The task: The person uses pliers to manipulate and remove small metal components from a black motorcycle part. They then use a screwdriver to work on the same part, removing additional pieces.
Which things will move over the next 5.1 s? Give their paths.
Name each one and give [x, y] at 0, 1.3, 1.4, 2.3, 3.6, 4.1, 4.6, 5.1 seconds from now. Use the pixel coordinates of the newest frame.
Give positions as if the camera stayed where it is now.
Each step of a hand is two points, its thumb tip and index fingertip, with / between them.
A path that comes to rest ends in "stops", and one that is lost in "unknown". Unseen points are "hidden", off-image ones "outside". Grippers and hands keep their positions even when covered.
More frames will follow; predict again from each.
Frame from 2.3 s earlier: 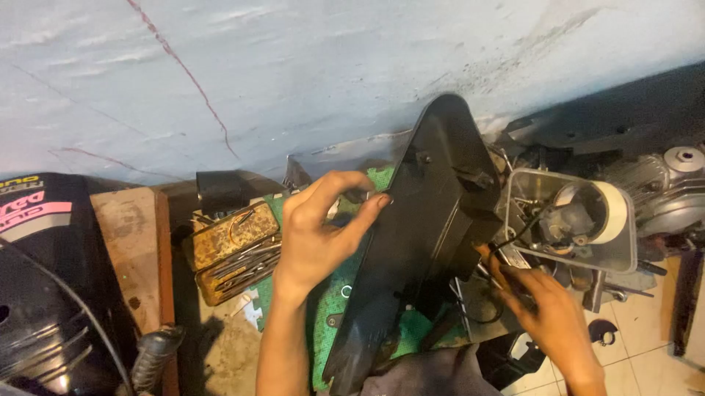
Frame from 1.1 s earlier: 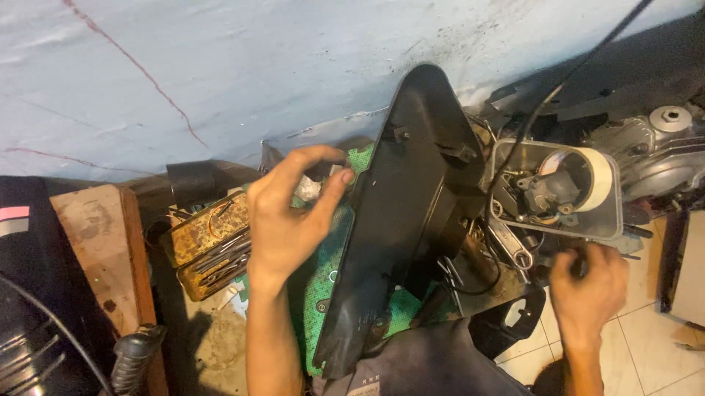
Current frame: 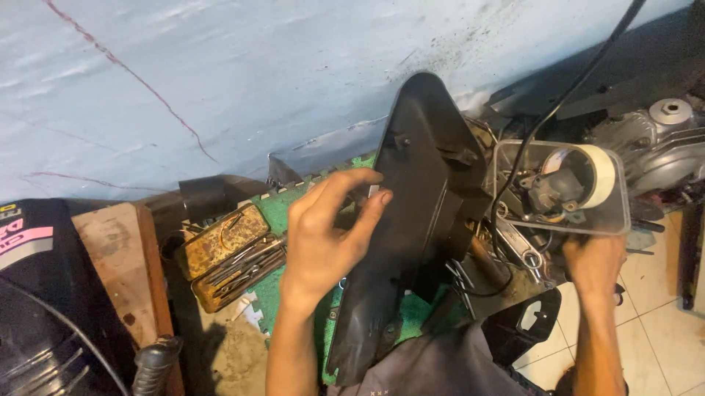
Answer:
orange-handled pliers: hidden hidden hidden hidden [690, 267] [415, 242] [399, 243] [400, 247]
small strip of metal staples: [373, 190] [379, 189] [378, 190] [373, 185] [366, 179] [339, 191] [351, 196] [363, 202]
clear plastic tub holding tape roll and parts: [560, 188] [685, 169] [665, 179] [555, 178] stops
left hand: [386, 194]/[374, 176] [389, 193]/[378, 176] [388, 194]/[375, 176] [384, 188]/[373, 171] [374, 192]/[369, 161] [342, 201]/[338, 174] [355, 210]/[344, 184] [359, 214]/[349, 193]
right hand: [570, 239]/[582, 219] outside outside [608, 252]/[602, 229] [666, 278]/[672, 260] [431, 290]/[427, 236] [389, 283]/[382, 244] [392, 288]/[385, 252]

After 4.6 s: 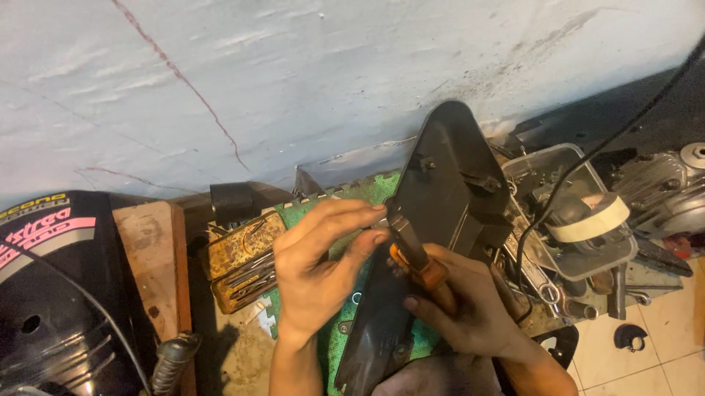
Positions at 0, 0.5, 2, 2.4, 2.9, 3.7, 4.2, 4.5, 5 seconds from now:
orange-handled pliers: [419, 264] [419, 268] [427, 273] [434, 260] [428, 264] [446, 250] [446, 260] [436, 269] [427, 274]
small strip of metal staples: [380, 221] [391, 227] [401, 235] [383, 234] [392, 239] [396, 237] [413, 246] [403, 238] [393, 240]
left hand: [382, 233]/[374, 210] [385, 237]/[379, 218] [394, 243]/[389, 224] [383, 246]/[381, 225] [392, 246]/[387, 226] [397, 253]/[394, 223] [410, 253]/[409, 232] [403, 238]/[400, 220] [401, 235]/[391, 220]
right hand: [407, 302]/[402, 264] [409, 306]/[404, 271] [415, 303]/[415, 262] [416, 290]/[423, 257] [411, 296]/[414, 253] [427, 275]/[450, 250] [428, 295]/[437, 255] [422, 312]/[419, 256] [417, 319]/[407, 276]

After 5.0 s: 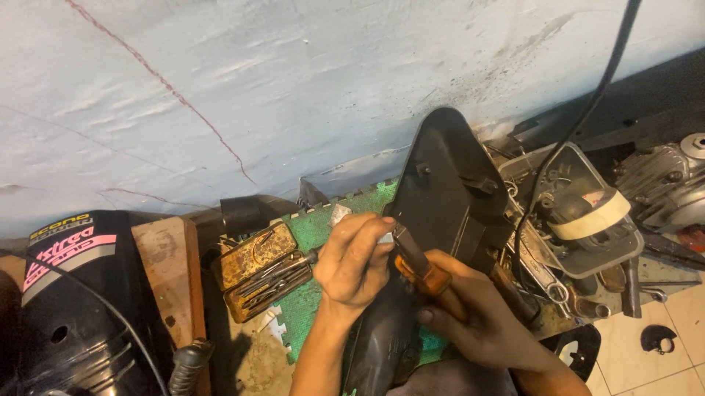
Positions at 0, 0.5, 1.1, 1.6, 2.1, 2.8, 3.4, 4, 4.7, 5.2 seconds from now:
orange-handled pliers: [424, 272] [426, 277] [429, 286] [433, 283] [444, 267] [439, 260] [442, 264] stops
small strip of metal staples: [386, 239] [384, 243] [384, 249] [382, 250] [393, 260] [385, 244] [392, 242] [396, 245] [397, 253] [403, 252]
left hand: [393, 234]/[383, 220] [390, 244]/[380, 225] [389, 246]/[385, 230] [386, 250]/[381, 231] [393, 262]/[389, 244] [387, 245]/[388, 231] [388, 245]/[395, 233] [388, 245]/[392, 235] [390, 248]/[397, 241] [394, 254]/[398, 240]
right hand: [416, 315]/[405, 274] [420, 320]/[413, 285] [427, 325]/[419, 274] [429, 324]/[425, 282] [422, 292]/[433, 259] [423, 288]/[433, 258] [432, 298]/[432, 260] [432, 300]/[434, 274] [433, 302]/[433, 274] [429, 301]/[428, 269]

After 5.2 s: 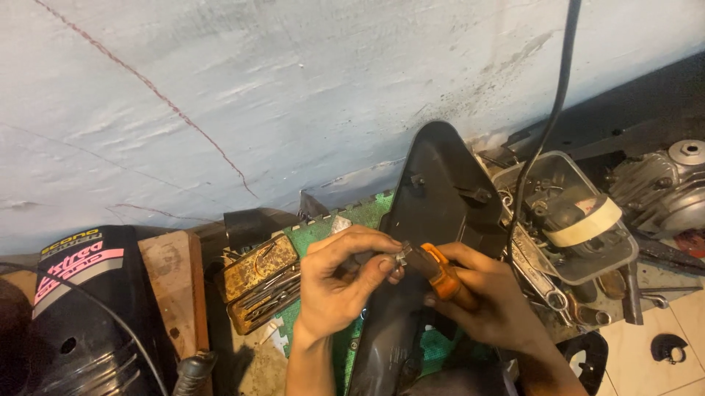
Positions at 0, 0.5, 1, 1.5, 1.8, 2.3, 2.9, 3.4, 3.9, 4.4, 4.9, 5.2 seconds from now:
orange-handled pliers: [441, 274] [444, 274] [449, 279] [463, 241] [459, 229] [450, 235] [445, 235] [454, 240] [453, 276] [428, 279] stops
small strip of metal staples: [400, 257] [401, 267] [400, 267] [412, 261] [413, 261] [417, 262] [412, 268] [357, 240] [369, 243] [376, 255] stops
left hand: [391, 260]/[395, 246] [394, 269]/[399, 258] [402, 278]/[401, 255] [412, 270]/[401, 250] [413, 269]/[401, 244] [413, 273]/[407, 239] [409, 275]/[400, 240] [357, 243]/[351, 229] [375, 256]/[355, 230] [384, 263]/[365, 247] [381, 267]/[365, 249] [378, 267]/[354, 237]
right hand: [428, 306]/[427, 274] [432, 297]/[438, 269] [433, 309]/[435, 279] [437, 277]/[434, 263] [424, 268]/[427, 253] [429, 271]/[433, 256] [429, 274]/[433, 259] [446, 272]/[447, 253] [442, 313]/[432, 282] [419, 314]/[418, 281] [424, 314]/[423, 282] [422, 317]/[421, 287]

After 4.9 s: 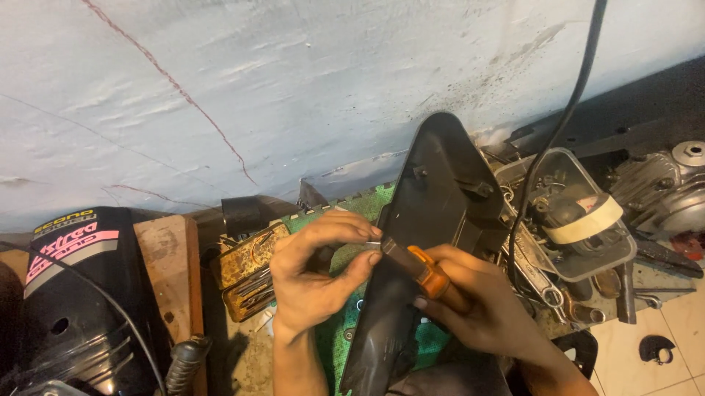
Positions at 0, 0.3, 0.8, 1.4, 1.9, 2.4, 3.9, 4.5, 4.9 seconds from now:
orange-handled pliers: [427, 274] [423, 275] [448, 249] [422, 267] [420, 268] [424, 270] [427, 279] [429, 288] [429, 292]
small strip of metal staples: [372, 245] [372, 242] [387, 252] [383, 255] [386, 249] [378, 247] [391, 282] [396, 275] [392, 276]
left hand: [377, 257]/[362, 237] [374, 257]/[350, 225] [385, 260]/[376, 246] [378, 263]/[369, 253] [386, 259]/[373, 236] [386, 254]/[370, 231] [392, 290]/[379, 266] [402, 278]/[385, 266] [393, 278]/[384, 277]
right hand: [418, 305]/[418, 274] [416, 308]/[416, 279] [421, 276]/[418, 254] [410, 291]/[416, 263] [410, 307]/[415, 284] [410, 309]/[408, 284] [417, 312]/[414, 272] [420, 328]/[412, 294] [420, 331]/[417, 296]

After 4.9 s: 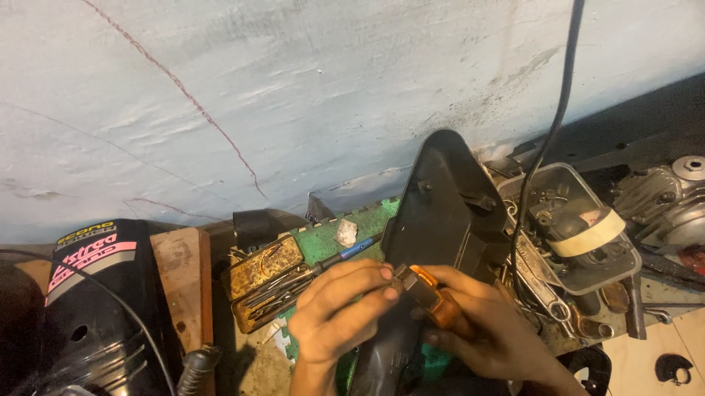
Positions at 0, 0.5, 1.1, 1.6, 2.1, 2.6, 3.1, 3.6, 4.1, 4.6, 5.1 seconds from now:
orange-handled pliers: [434, 300] [443, 288] [445, 300] [447, 294] [450, 308] [441, 296] [444, 297] [451, 278] [441, 266] [436, 271] [443, 268]
left hand: [398, 285]/[389, 283] [405, 293]/[384, 291] [413, 292]/[394, 294] [402, 281]/[388, 274] [403, 286]/[397, 287] [388, 286]/[378, 290] [395, 286]/[388, 289] [361, 252]/[357, 242] [306, 278]/[306, 269] [377, 372]/[364, 350] [348, 356]/[334, 324]
right hand: [425, 339]/[422, 304] [432, 322]/[433, 280] [437, 336]/[434, 294] [434, 325]/[438, 292] [453, 349]/[441, 313] [430, 336]/[434, 304] [433, 324]/[438, 290] [437, 299]/[458, 275] [436, 300]/[426, 281] [452, 303]/[419, 276] [456, 304]/[435, 272]

